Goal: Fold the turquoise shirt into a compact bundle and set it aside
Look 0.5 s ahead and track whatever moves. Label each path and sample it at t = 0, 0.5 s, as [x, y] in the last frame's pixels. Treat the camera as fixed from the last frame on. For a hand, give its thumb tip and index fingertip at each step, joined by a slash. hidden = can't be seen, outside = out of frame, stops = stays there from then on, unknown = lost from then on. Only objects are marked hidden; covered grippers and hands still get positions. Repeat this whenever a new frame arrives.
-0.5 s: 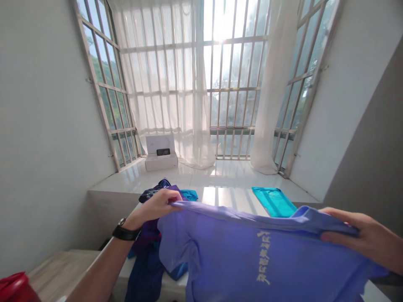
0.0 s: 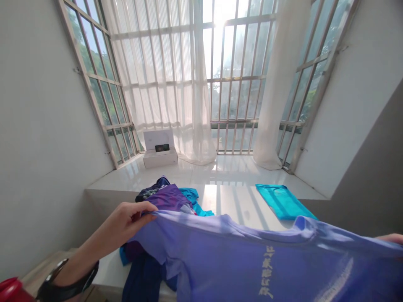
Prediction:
lavender T-shirt with white lettering: [264, 264] [242, 229]
left hand: [155, 216]/[156, 218] [201, 171]/[198, 160]

